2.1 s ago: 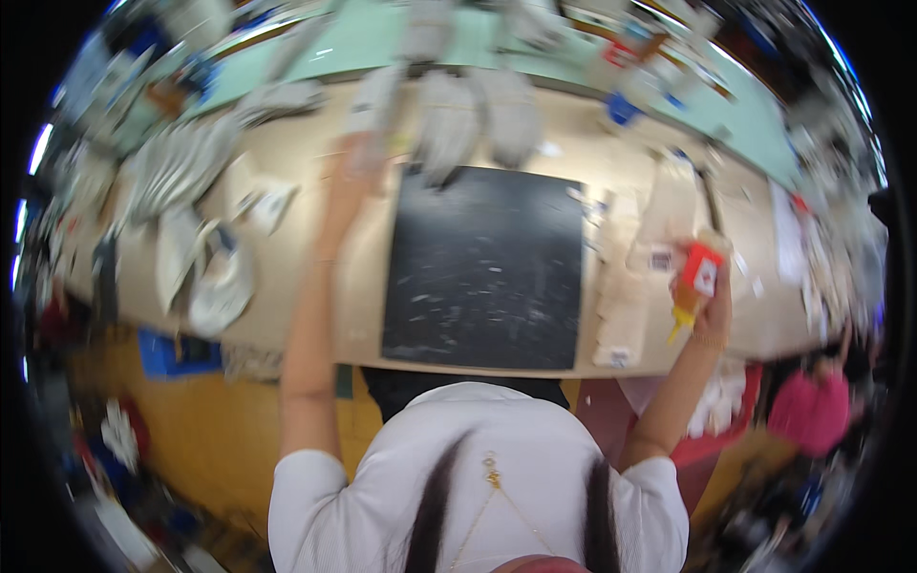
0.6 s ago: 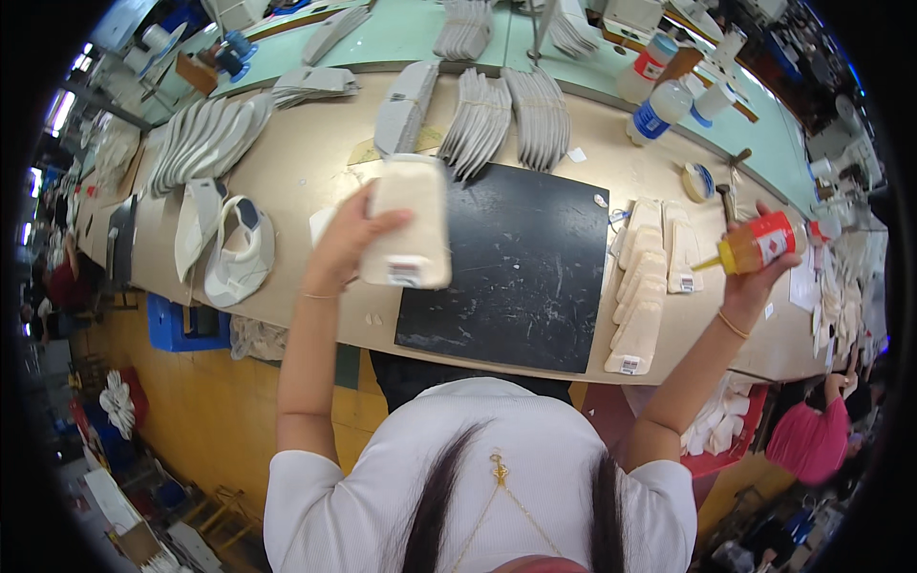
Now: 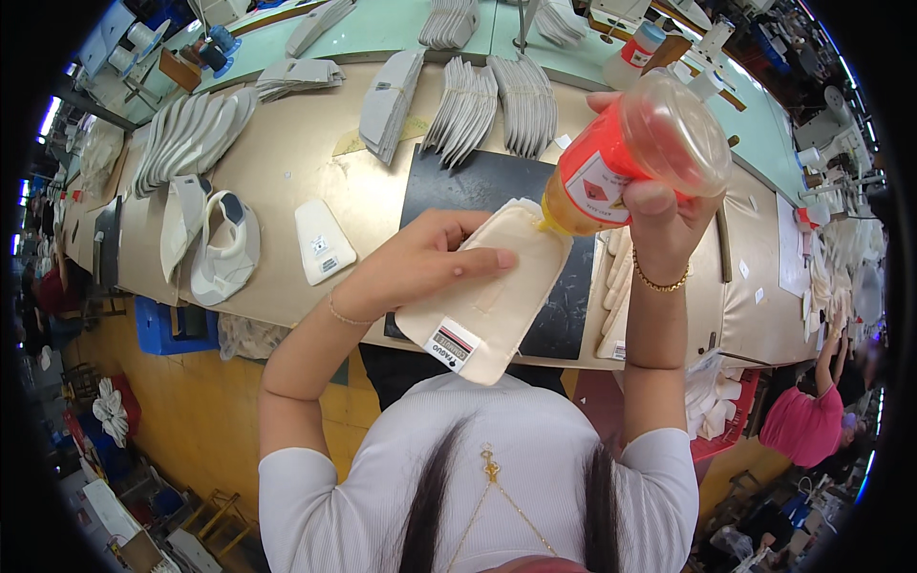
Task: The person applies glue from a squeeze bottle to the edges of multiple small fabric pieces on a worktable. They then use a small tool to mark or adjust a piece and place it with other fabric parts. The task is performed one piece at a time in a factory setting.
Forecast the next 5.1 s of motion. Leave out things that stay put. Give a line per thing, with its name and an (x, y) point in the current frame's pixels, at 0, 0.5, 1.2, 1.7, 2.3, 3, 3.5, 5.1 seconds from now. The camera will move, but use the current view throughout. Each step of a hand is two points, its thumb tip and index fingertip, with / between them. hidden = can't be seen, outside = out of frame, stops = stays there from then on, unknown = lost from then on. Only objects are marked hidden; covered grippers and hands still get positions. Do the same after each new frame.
glue squeeze bottle with red label and yellow nozzle: (630, 160) (620, 141) (660, 160) (702, 175) (640, 145) (659, 170) (685, 182) (717, 286)
cream fabric shoe tongue with label: (324, 241) (324, 241) (324, 241) (324, 241) (324, 241) (324, 241) (324, 241) (281, 233)
left hand: (518, 262)/(524, 251) (528, 263)/(533, 256) (502, 244)/(510, 232) (500, 237)/(506, 233) (527, 275)/(535, 245) (523, 260)/(533, 243) (512, 243)/(520, 222) (288, 248)/(274, 223)
right hand: (622, 204)/(629, 77) (593, 186)/(608, 65) (652, 203)/(658, 77) (742, 228)/(714, 90) (595, 210)/(633, 68) (600, 225)/(638, 89) (712, 247)/(695, 100) (730, 258)/(711, 266)

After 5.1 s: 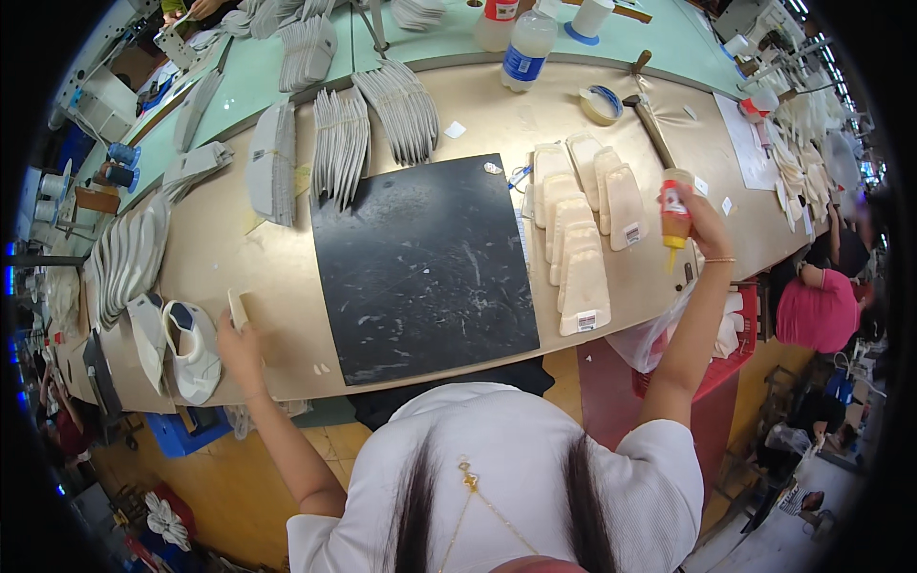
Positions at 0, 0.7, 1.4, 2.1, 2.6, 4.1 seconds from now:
glue squeeze bottle with red label and yellow nozzle: (675, 212) (478, 166) (375, 206) (390, 229) (472, 194) (559, 192)
cream fabric shoe tongue with label: (238, 311) (397, 324) (397, 356) (387, 351) (391, 348) (409, 339)
left hand: (244, 327)/(224, 309) (411, 287)/(419, 267) (426, 319)/(437, 298) (405, 310)/(417, 284) (397, 310)/(410, 280) (414, 295)/(427, 273)
right hand: (679, 180)/(662, 193) (517, 223)/(489, 44) (378, 280)/(372, 63) (384, 302)/(367, 65) (497, 275)/(485, 26) (685, 202)/(540, 91)

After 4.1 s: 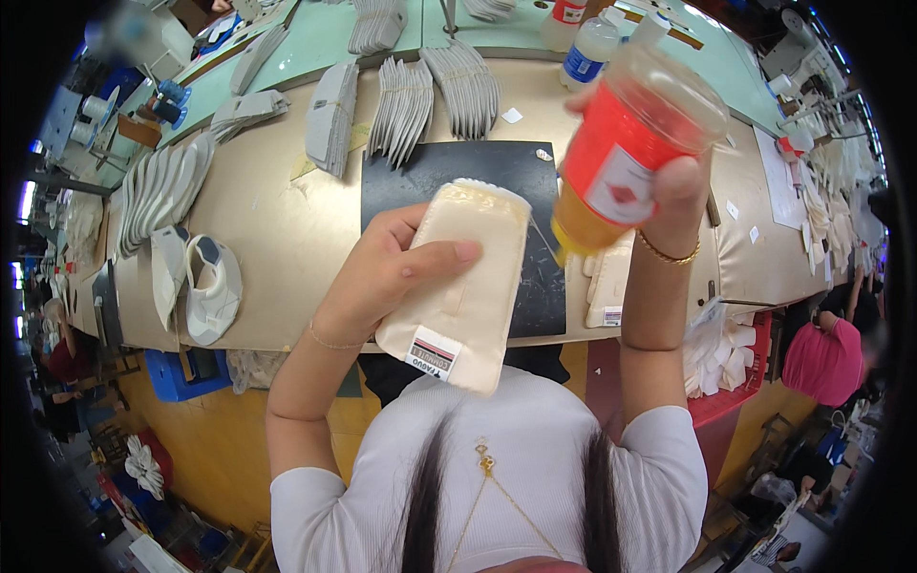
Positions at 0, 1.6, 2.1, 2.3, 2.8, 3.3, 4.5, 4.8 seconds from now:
glue squeeze bottle with red label and yellow nozzle: (633, 150) (712, 118) (633, 50) (623, 51) (617, 47) (613, 52) stops
right hand: (731, 171)/(617, 78) (707, 111)/(712, 107) (626, 70)/(622, 64) (616, 78)/(613, 68) (618, 79)/(608, 67) (628, 96)/(615, 72) (579, 234)/(582, 237) (567, 228)/(579, 236)

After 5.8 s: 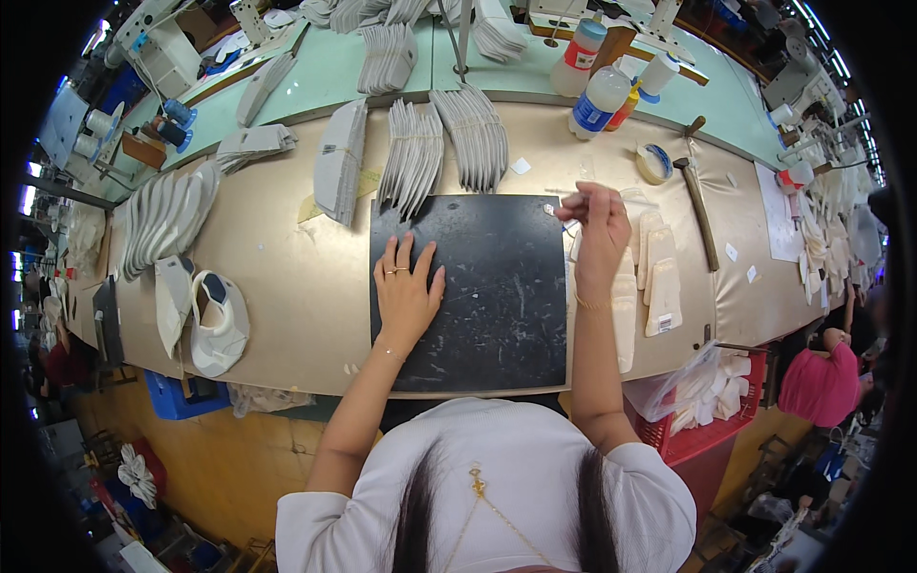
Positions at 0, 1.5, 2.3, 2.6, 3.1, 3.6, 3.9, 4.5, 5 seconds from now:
thin clear marking pen: (573, 205) hidden (566, 170) (557, 176) (555, 173) (572, 168) (577, 167) (564, 171) (555, 173)
left hand: (439, 271)/(430, 245) (537, 221)/(526, 193) (540, 221)/(531, 194) stops
right hand: (598, 185)/(584, 191) (536, 166)/(536, 172) (538, 165)/(538, 170) (533, 168)/(535, 176) (532, 166)/(536, 173) (570, 159)/(557, 165) (581, 161)/(560, 164) (545, 160)/(537, 168) (534, 166)/(535, 175)

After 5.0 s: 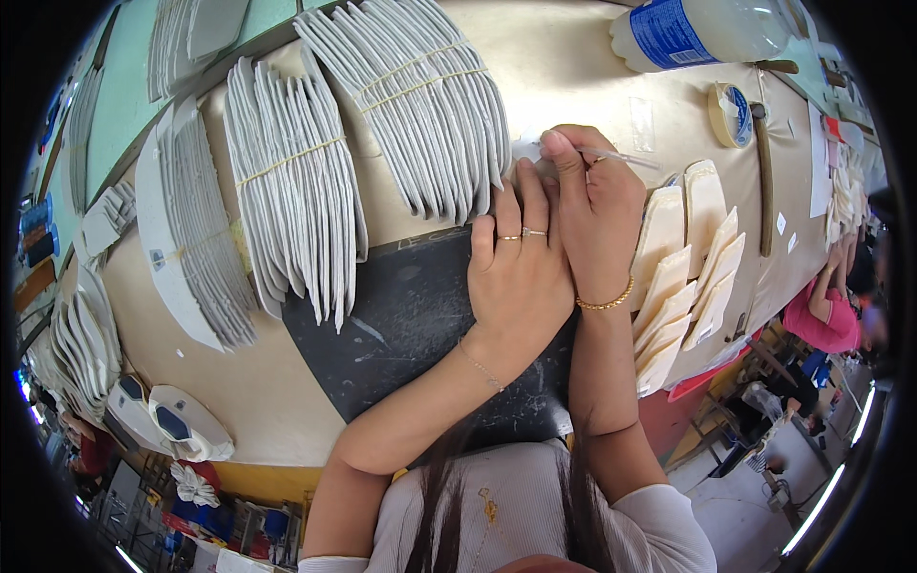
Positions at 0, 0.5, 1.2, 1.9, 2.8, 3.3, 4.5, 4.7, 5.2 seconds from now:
thin clear marking pen: (596, 153) (612, 175) (666, 215) (567, 175) (600, 172) (592, 160) (579, 174) (572, 179) (739, 373)
small white paper tag: (526, 149) (526, 149) (526, 149) (526, 149) (526, 149) (526, 149) (526, 149) (526, 142) (622, 360)
left hand: (566, 239)/(546, 182) (565, 241)/(545, 180) (566, 234)/(544, 189) (566, 240)/(549, 181) (568, 244)/(545, 182) (566, 240)/(544, 180) (565, 238)/(543, 177) (567, 233)/(544, 171) (581, 231)/(563, 194)
right hand: (555, 139)/(553, 149) (548, 149)/(549, 150) (652, 168)/(653, 140) (564, 149)/(557, 139) (544, 144)/(545, 151) (543, 145)/(542, 154) (569, 146)/(556, 117) (554, 151)/(547, 122) (680, 349)/(718, 272)

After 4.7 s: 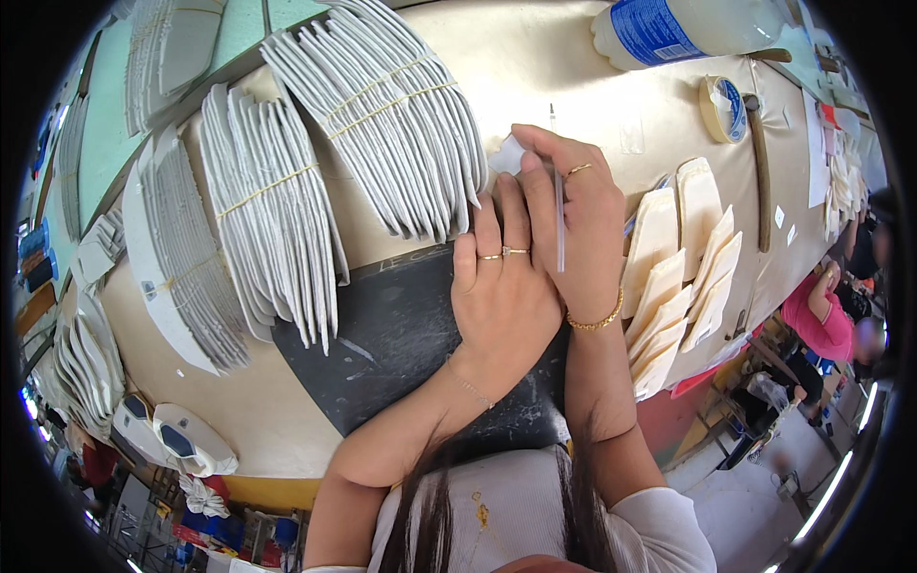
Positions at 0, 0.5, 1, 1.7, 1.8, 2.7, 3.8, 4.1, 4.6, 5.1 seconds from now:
thin clear marking pen: (557, 191) (724, 409) outside outside outside (547, 169) (367, 450) (338, 494) (426, 543) hidden
small white paper tag: (507, 155) (591, 419) outside outside outside (539, 185) (521, 252) stops
banded bundle of grey fabric pieces: (186, 255) (186, 255) (186, 255) (186, 255) (186, 255) (186, 255) (217, 425) (277, 465) (226, 437) (263, 423)
left hand: (555, 245)/(529, 182) (569, 242)/(550, 205) (553, 226)/(533, 192) (560, 249)/(544, 215) (559, 248)/(545, 214) (147, 304)/(149, 279) (197, 455)/(201, 383) (248, 460)/(256, 396) (210, 467)/(205, 412) (282, 454)/(228, 388)
right hand: (537, 162)/(529, 132) (653, 396)/(699, 315) outside outside outside (513, 197)/(549, 144) outside (300, 478)/(287, 487) (406, 538)/(399, 545) (585, 142)/(597, 109)

